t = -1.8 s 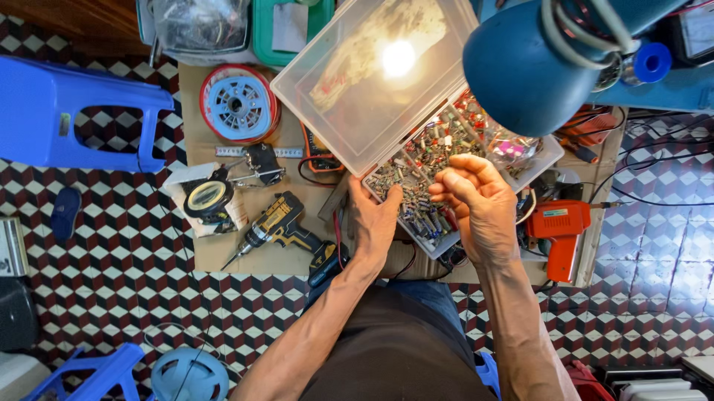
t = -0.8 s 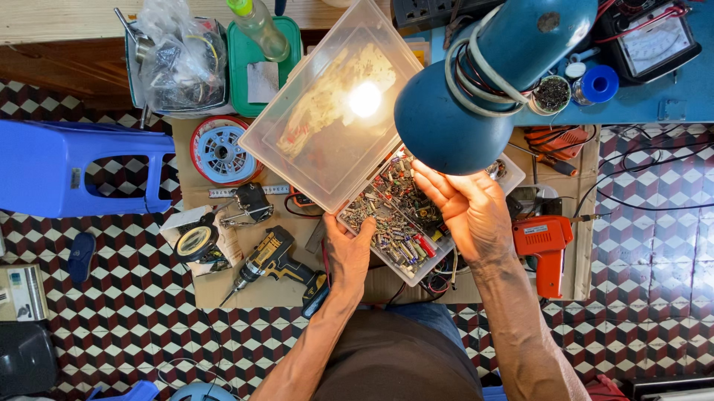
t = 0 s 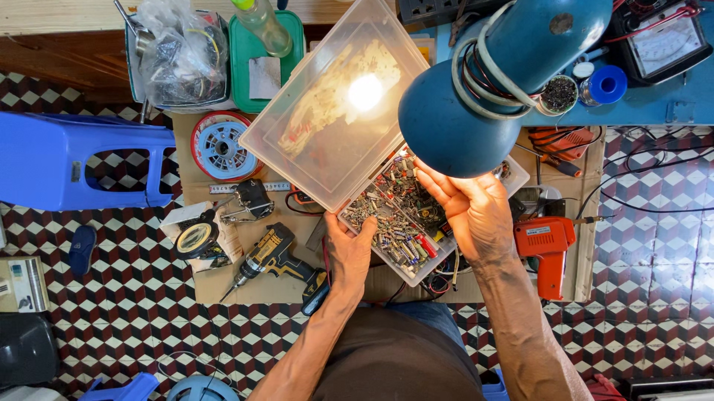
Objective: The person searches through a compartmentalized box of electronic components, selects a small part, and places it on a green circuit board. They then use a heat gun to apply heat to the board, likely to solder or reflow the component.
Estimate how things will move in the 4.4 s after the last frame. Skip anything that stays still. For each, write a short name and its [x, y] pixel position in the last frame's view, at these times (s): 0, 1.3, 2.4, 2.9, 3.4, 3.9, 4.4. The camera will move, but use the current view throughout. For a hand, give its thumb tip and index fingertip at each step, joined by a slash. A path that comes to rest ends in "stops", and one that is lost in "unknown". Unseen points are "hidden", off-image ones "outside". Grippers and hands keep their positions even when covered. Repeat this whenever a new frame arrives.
right hand: [455, 171]/[445, 144] [460, 171]/[448, 147] [457, 176]/[447, 153] [456, 176]/[442, 155] [437, 210]/[430, 198] [427, 231]/[420, 219] [428, 234]/[423, 220]

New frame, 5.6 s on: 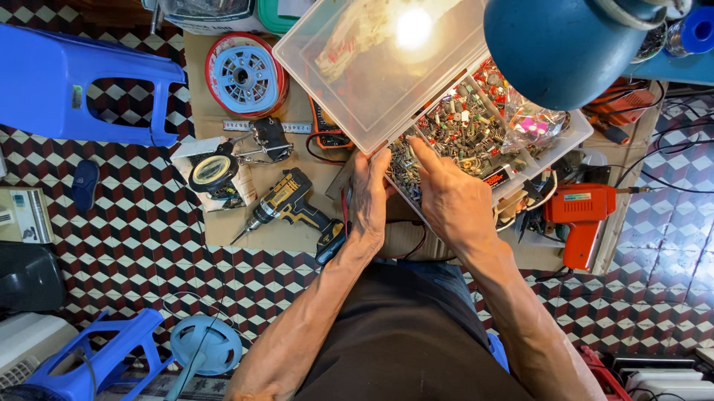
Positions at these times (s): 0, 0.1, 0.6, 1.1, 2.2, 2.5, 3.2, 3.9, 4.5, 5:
small electronic component with wire leads: hidden hidden hidden hidden hidden hidden hidden hidden [413, 150] [445, 147]
right hand: [421, 172]/[415, 138] [425, 174]/[413, 136] [429, 182]/[422, 153] [421, 176]/[416, 136] [417, 153]/[413, 135] [421, 161]/[416, 139] [419, 153]/[419, 137] [412, 146]/[421, 152] [415, 151]/[417, 152] [464, 149]/[452, 153]

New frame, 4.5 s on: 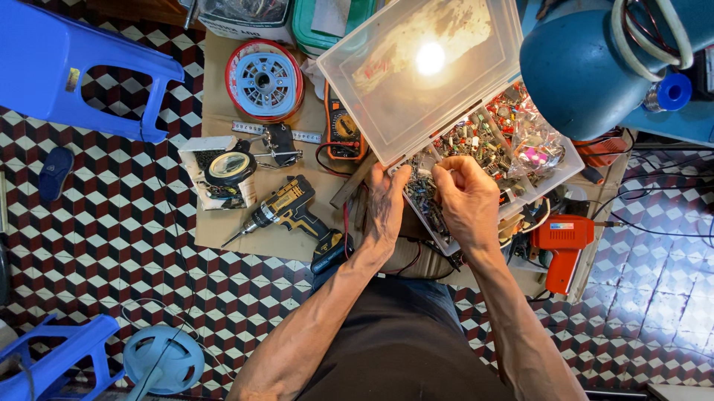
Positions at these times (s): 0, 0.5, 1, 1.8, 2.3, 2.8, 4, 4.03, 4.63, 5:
small electronic component with wire leads: [433, 167] [466, 166] [491, 147] [492, 129] [511, 133] stops
right hand: [435, 168]/[436, 169] [483, 170]/[472, 173] [507, 153]/[508, 141] [527, 132]/[514, 122] [538, 131]/[536, 119] [541, 131]/[541, 119] [533, 137]/[536, 125] stops

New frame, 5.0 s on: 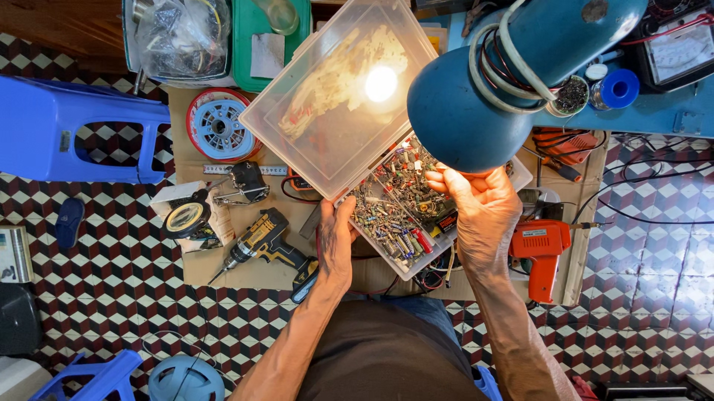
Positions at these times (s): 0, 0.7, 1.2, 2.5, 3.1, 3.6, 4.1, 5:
clear plastic compartment box with hinged lid: [385, 154] [386, 151] [397, 147] [394, 150] [397, 132] [374, 138] [297, 177] [169, 275]
small electronic component with wire leads: [434, 170] [431, 186] [420, 212] hidden hidden hidden hidden hidden
left hand: [346, 202]/[346, 191] [346, 201]/[346, 191] [353, 207]/[361, 201] [335, 205]/[350, 184] [357, 205]/[352, 177] [341, 211]/[334, 177] [262, 271]/[251, 233] [123, 361]/[149, 326]
right hand: [451, 171]/[453, 160] [439, 185]/[435, 181] [429, 213]/[431, 208] [424, 219]/[415, 225] [493, 192]/[493, 219] [484, 189]/[485, 207] [412, 217]/[412, 231] [281, 277]/[292, 279]

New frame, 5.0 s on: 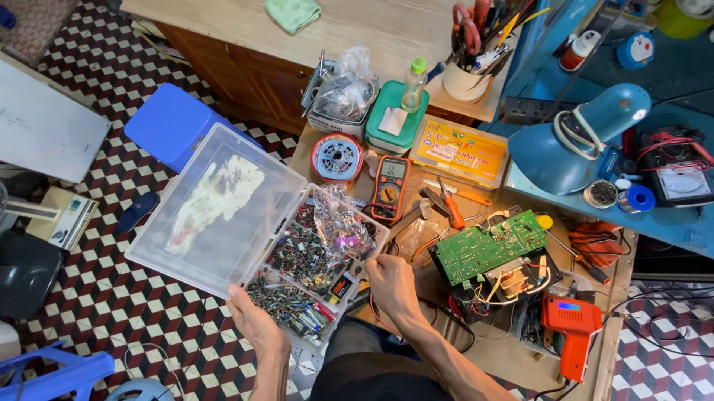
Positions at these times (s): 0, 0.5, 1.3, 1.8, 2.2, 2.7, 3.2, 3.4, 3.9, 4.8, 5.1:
clear plastic compartment box with hinged lid: [273, 239] [288, 155] outside [379, 9] [366, 25] hidden hidden hidden hidden hidden hidden
small electronic component with wire leads: hidden hidden hidden hidden hidden hidden [501, 255] [502, 254] [488, 235] [407, 257] [417, 258]
left hand: [229, 288]/[241, 276] [231, 174]/[248, 173] outside [348, 13]/[350, 23] outside [465, 256]/[468, 245] [507, 269]/[503, 255] [508, 262]/[503, 251] [487, 235]/[482, 234] [402, 258]/[400, 254] [411, 258]/[406, 251]
right hand: [370, 260]/[371, 268] [369, 210]/[363, 227] [363, 201]/[355, 213] [401, 190]/[388, 194] [449, 214]/[427, 210] [536, 247]/[495, 230] [544, 240]/[498, 231] [539, 239]/[493, 234] [514, 230]/[485, 234] [512, 238]/[506, 226] [543, 222]/[540, 212]

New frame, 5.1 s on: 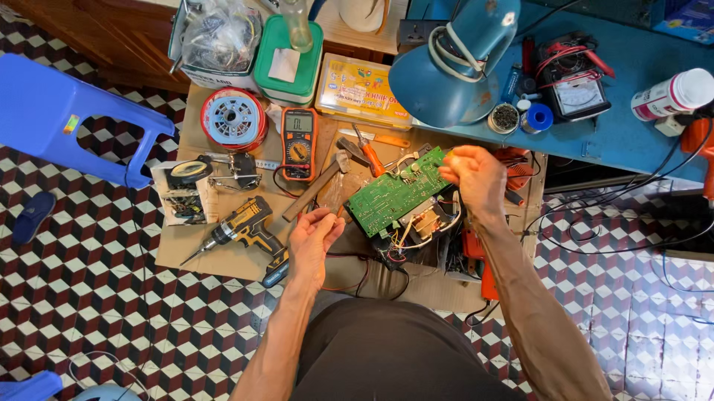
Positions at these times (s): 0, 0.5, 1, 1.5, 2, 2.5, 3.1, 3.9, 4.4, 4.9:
small electronic component with wire leads: [337, 216] [344, 244] [357, 253] [356, 251] [310, 252] [298, 259] [304, 249] [313, 233] [346, 196] [375, 178]
red multimeter probe: [301, 230] [301, 230] [301, 230] [301, 230] [301, 230] [301, 230] [298, 240] [299, 239] [317, 235] [362, 219]
black multimeter probe: [313, 220] [313, 220] [313, 220] [313, 220] [307, 245] [301, 272] [297, 258] [297, 261] [358, 248] [386, 217]
left hand: [328, 216]/[326, 211] [335, 241]/[334, 233] [351, 253]/[346, 245] [344, 253]/[341, 246] [297, 259]/[304, 253] [292, 258]/[292, 257] [293, 238]/[297, 243] [296, 230]/[309, 236] [334, 193]/[342, 195] [365, 179]/[372, 178]
right hand: [453, 158]/[451, 150] [483, 93]/[484, 91] [481, 89]/[478, 82] [404, 230]/[403, 219] [316, 258]/[315, 255] [344, 269]/[333, 276] [301, 267]/[300, 259] [367, 274]/[376, 262] [355, 224]/[350, 210] [390, 194]/[381, 182]

